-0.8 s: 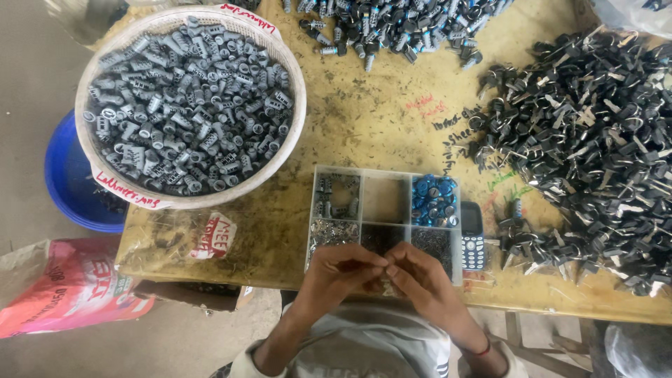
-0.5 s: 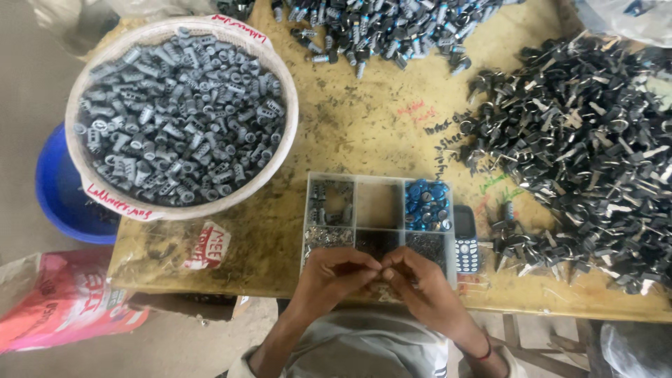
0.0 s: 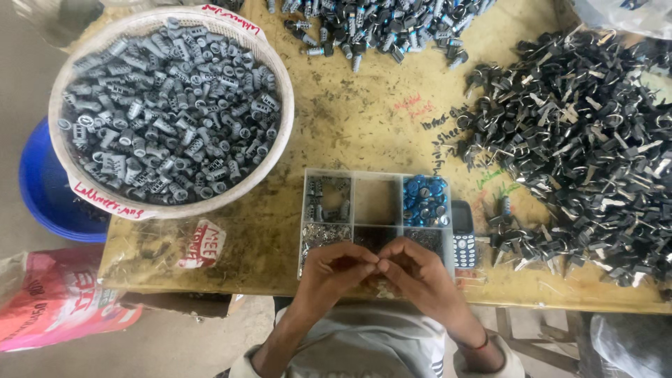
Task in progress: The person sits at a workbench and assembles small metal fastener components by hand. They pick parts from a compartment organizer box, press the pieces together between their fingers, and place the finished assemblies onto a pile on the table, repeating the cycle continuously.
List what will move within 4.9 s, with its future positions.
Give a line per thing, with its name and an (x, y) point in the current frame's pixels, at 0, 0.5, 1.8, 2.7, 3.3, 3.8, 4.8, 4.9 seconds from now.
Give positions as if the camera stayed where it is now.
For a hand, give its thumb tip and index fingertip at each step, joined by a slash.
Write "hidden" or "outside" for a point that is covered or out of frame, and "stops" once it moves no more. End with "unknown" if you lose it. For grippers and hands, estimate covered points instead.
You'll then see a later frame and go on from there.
tiny silver metal piece: (377, 266) hidden (386, 291) (376, 277) hidden hidden hidden hidden
left hand: (369, 268)/(374, 258) (365, 265)/(371, 262) (377, 279)/(382, 280) (370, 282)/(373, 280) (351, 293)/(358, 290) (336, 291)/(340, 286) (371, 288)/(371, 287) (374, 291)/(370, 291)
right hand: (382, 267)/(380, 261) (382, 265)/(374, 249) (393, 291)/(396, 280) (386, 289)/(381, 277) (329, 209)/(323, 204) (321, 217)/(311, 195) (402, 286)/(388, 270) (400, 289)/(386, 275)

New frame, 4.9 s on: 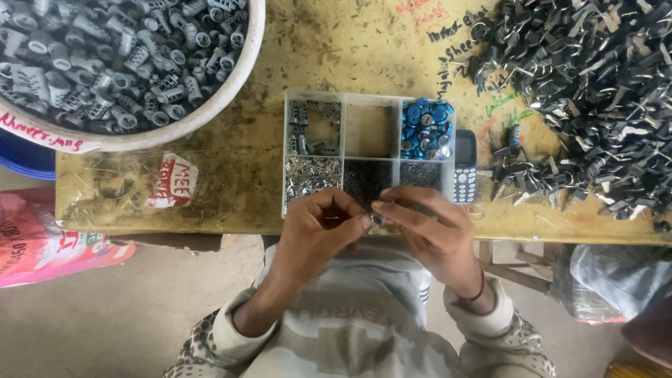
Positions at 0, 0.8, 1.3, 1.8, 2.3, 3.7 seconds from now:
small grey metal lock cylinder: (376, 219) (369, 219) (366, 209) (368, 201) (382, 206) hidden
round blue metal cap: hidden hidden (434, 131) (433, 141) (386, 209) (411, 233)
left hand: (364, 222)/(360, 222) (360, 225)/(362, 214) (356, 213)/(360, 206) (355, 209)/(360, 202) (363, 229)/(374, 213) (398, 239)/(407, 224)
right hand: (393, 219)/(378, 204) (428, 142)/(435, 134) (436, 133)/(441, 123) (429, 158)/(436, 130) (393, 215)/(396, 206) (441, 244)/(429, 215)

